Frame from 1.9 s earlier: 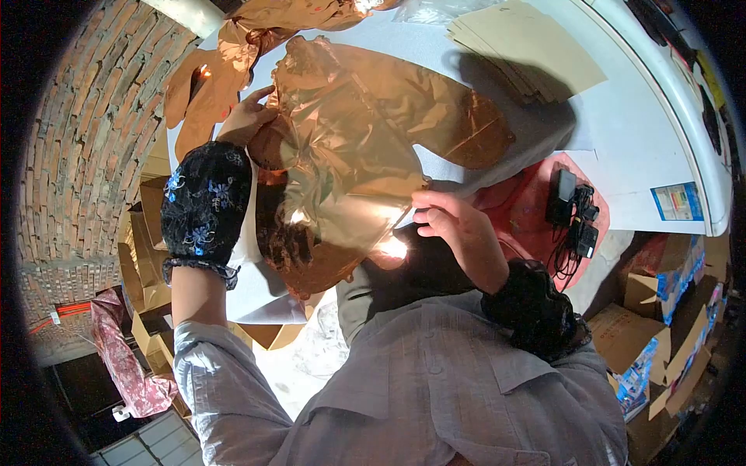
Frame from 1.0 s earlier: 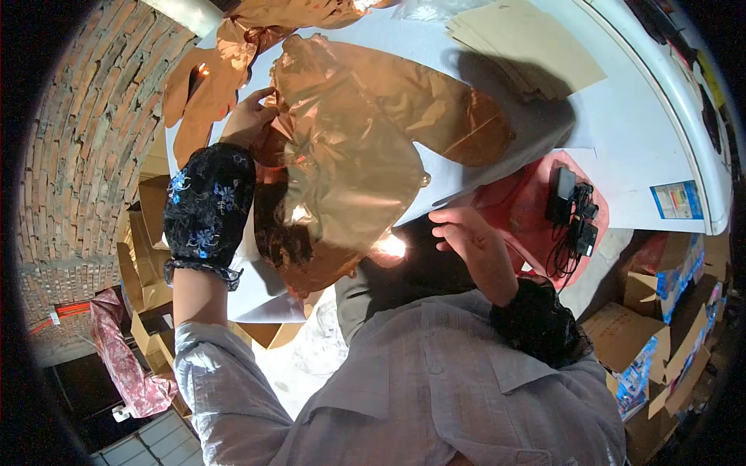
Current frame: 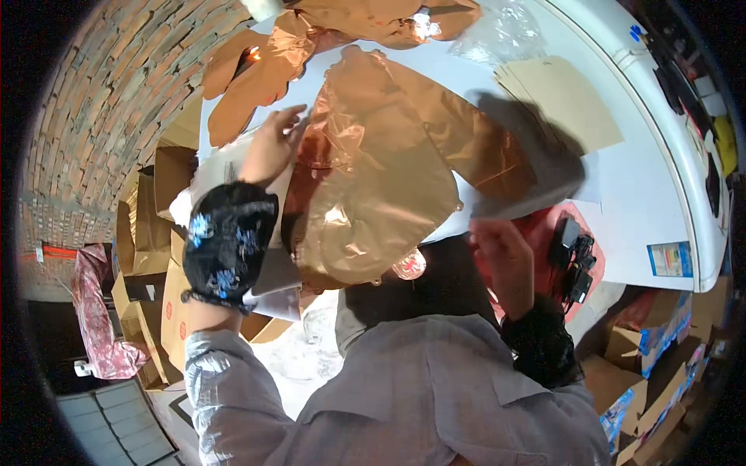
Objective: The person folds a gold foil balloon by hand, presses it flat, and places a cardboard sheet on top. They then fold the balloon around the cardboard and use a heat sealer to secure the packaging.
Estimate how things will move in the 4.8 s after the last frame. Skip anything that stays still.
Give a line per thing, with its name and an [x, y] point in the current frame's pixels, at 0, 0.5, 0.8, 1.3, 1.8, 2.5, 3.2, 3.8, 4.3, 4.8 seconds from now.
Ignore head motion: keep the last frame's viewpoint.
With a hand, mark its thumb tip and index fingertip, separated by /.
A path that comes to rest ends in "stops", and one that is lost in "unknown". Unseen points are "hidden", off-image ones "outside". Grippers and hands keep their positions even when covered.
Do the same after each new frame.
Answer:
gold foil balloon: [382, 163] [375, 166] [371, 168] [372, 165] [377, 163] [386, 152] [409, 135] [412, 138] [408, 137] [406, 141]
left hand: [298, 128]/[302, 108] [250, 248]/[243, 224] [290, 292]/[282, 275] [278, 265]/[280, 255] [290, 252]/[293, 251] [318, 229]/[313, 232] [407, 204]/[399, 204] [383, 192]/[385, 177] [387, 193]/[380, 174] [391, 193]/[383, 170]
right hand: [482, 236]/[474, 228] [442, 195]/[424, 169] [408, 190]/[387, 166] [412, 181]/[391, 161] [400, 186]/[386, 168] [399, 185]/[386, 169] [413, 187]/[402, 167] [409, 184]/[400, 168] [404, 190]/[396, 169] [422, 158]/[408, 137]

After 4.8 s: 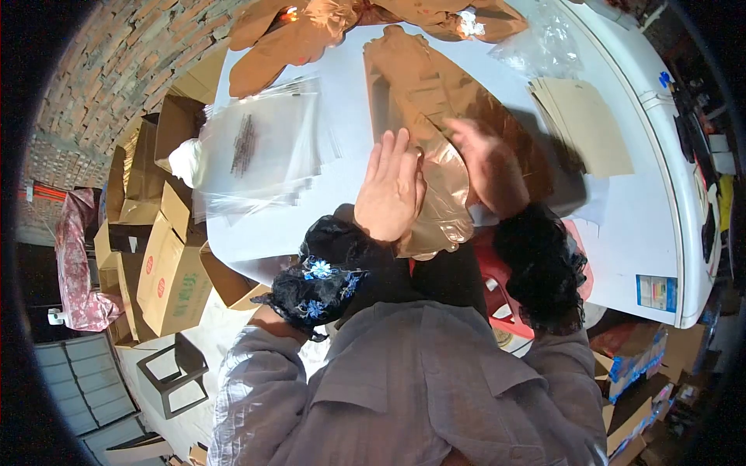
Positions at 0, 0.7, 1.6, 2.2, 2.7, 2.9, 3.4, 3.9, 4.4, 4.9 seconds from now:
gold foil balloon: [434, 128] [438, 128] [441, 127] [442, 138] [442, 131] [430, 129] [418, 128] [423, 134] stops
left hand: [417, 174]/[414, 150] [410, 152]/[402, 119] [427, 173]/[419, 131] [428, 189]/[427, 148] [427, 189]/[428, 146] [428, 188]/[424, 144] [411, 185]/[416, 158] [391, 158]/[387, 105] [385, 150]/[384, 110] [381, 152]/[391, 115]
right hand: [459, 146]/[448, 123] [430, 229]/[433, 179] [432, 223]/[431, 178] [532, 182]/[561, 160] [537, 165]/[544, 159] [496, 157]/[504, 151] [423, 183]/[423, 169] [417, 202]/[420, 188] [399, 205]/[404, 192] [381, 232]/[402, 206]

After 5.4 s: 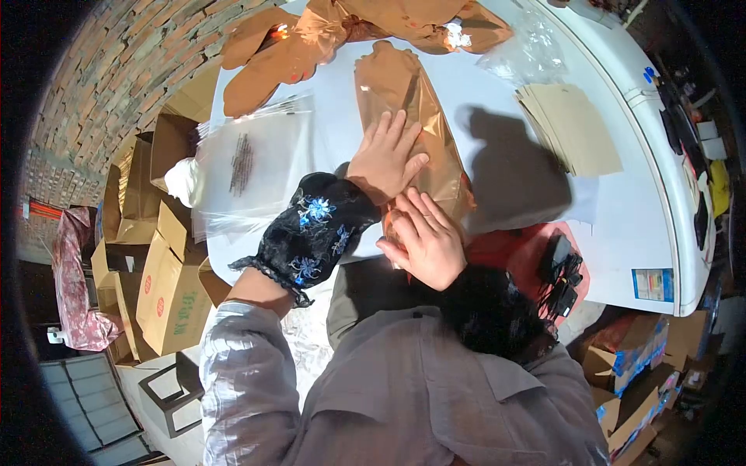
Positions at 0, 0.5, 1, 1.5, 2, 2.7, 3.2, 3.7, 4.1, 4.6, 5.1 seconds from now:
gold foil balloon: [422, 142] [420, 143] [417, 138] [426, 140] [422, 146] [423, 147] [424, 149] [412, 205] [423, 195] [422, 188] [419, 185]
beige cardboard sheet: [579, 128] [579, 128] [579, 128] [579, 128] [579, 128] [582, 134] [595, 131] [401, 112] [392, 116] [393, 110] [391, 117]
right hand: [383, 241]/[399, 218] [412, 217]/[428, 168] [425, 177]/[436, 129] [462, 216]/[461, 170] [417, 105]/[405, 81] [600, 158]/[617, 171] [616, 170]/[616, 175] [411, 144]/[402, 153] [413, 123]/[407, 105] [417, 120]/[412, 105] [411, 126]/[410, 108]

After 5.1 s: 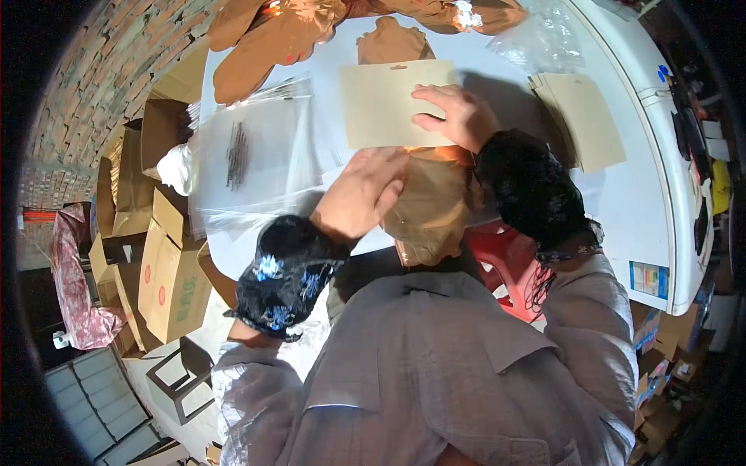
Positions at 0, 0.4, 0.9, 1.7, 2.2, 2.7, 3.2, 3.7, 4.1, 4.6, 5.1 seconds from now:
gold foil balloon: [429, 181] [434, 179] [435, 182] [420, 141] [419, 134] [422, 131] [419, 131] [419, 135] [416, 136] [416, 134] [421, 138]
beige cardboard sheet: [399, 105] [401, 106] [400, 107] [595, 113] [587, 133] stops
left hand: [396, 184]/[404, 159] [415, 199]/[419, 164] [422, 203]/[428, 164] [420, 201]/[428, 160] [416, 189]/[419, 148] [412, 169]/[418, 131] [393, 133]/[391, 106] [391, 131]/[391, 104] [363, 176]/[388, 143] [386, 211]/[402, 181] [389, 215]/[400, 183]
right hand: [420, 114]/[419, 94] [420, 107]/[420, 92] [439, 146]/[419, 106] [589, 145]/[593, 123] [454, 209]/[455, 165] [439, 213]/[436, 167] [438, 215]/[436, 171] [430, 222]/[421, 180] [430, 219]/[420, 180] [429, 221]/[421, 179] [461, 205]/[469, 161]

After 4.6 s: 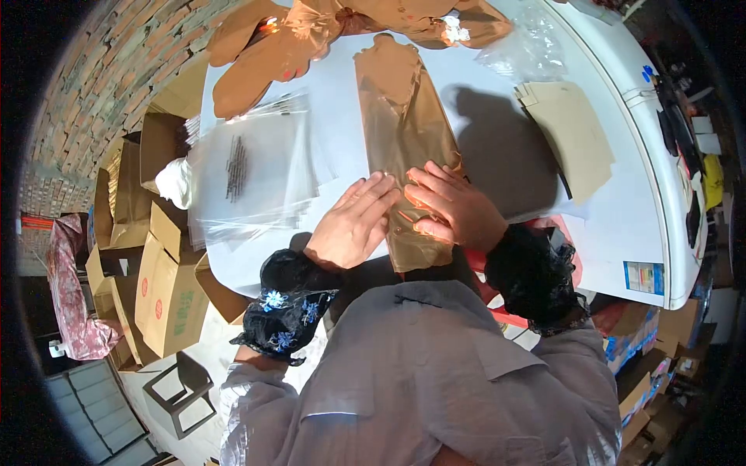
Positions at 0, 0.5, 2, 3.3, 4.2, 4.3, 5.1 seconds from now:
gold foil balloon: [408, 146] [412, 150] [422, 206] [420, 209] [422, 203] [421, 202] [418, 136]
beige cardboard sheet: [571, 136] [571, 136] [403, 138] [397, 136] [393, 127] [393, 126] [363, 119]
left hand: [380, 220]/[395, 191] [383, 224]/[394, 193] [384, 223]/[392, 191] [399, 275]/[396, 193] [398, 231]/[397, 192] [398, 231]/[397, 192] [380, 163]/[379, 156]
right hand: [422, 229]/[414, 189] [453, 213]/[459, 170] [457, 156]/[451, 130] [448, 153]/[415, 140] [440, 146]/[415, 134] [443, 143]/[414, 133] [442, 129]/[436, 122]

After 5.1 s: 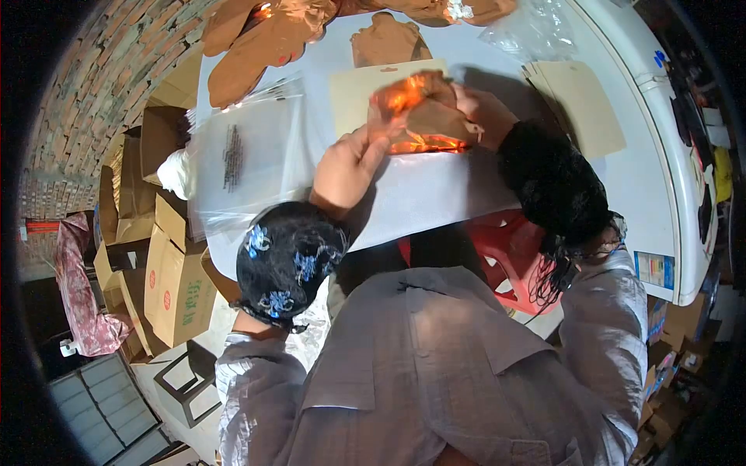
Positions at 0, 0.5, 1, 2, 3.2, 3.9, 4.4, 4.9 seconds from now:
gold foil balloon: [420, 116] [415, 108] [430, 184] [418, 108] [408, 101] [400, 97] [402, 92] [403, 91]
beige cardboard sheet: [361, 100] [354, 100] [397, 110] [370, 89] [353, 105] [353, 105] [353, 105] [359, 97]
left hand: [380, 146]/[378, 139] [380, 136]/[381, 138] [379, 189]/[389, 176] [380, 115]/[367, 114] [404, 161]/[401, 128] [413, 178]/[404, 134] stops
right hand: [445, 110]/[439, 102] [442, 111]/[428, 100] [447, 115]/[425, 107] [449, 101]/[429, 80] [439, 189]/[421, 148] [447, 182]/[436, 136] [454, 87]/[449, 63] [437, 56]/[437, 53]

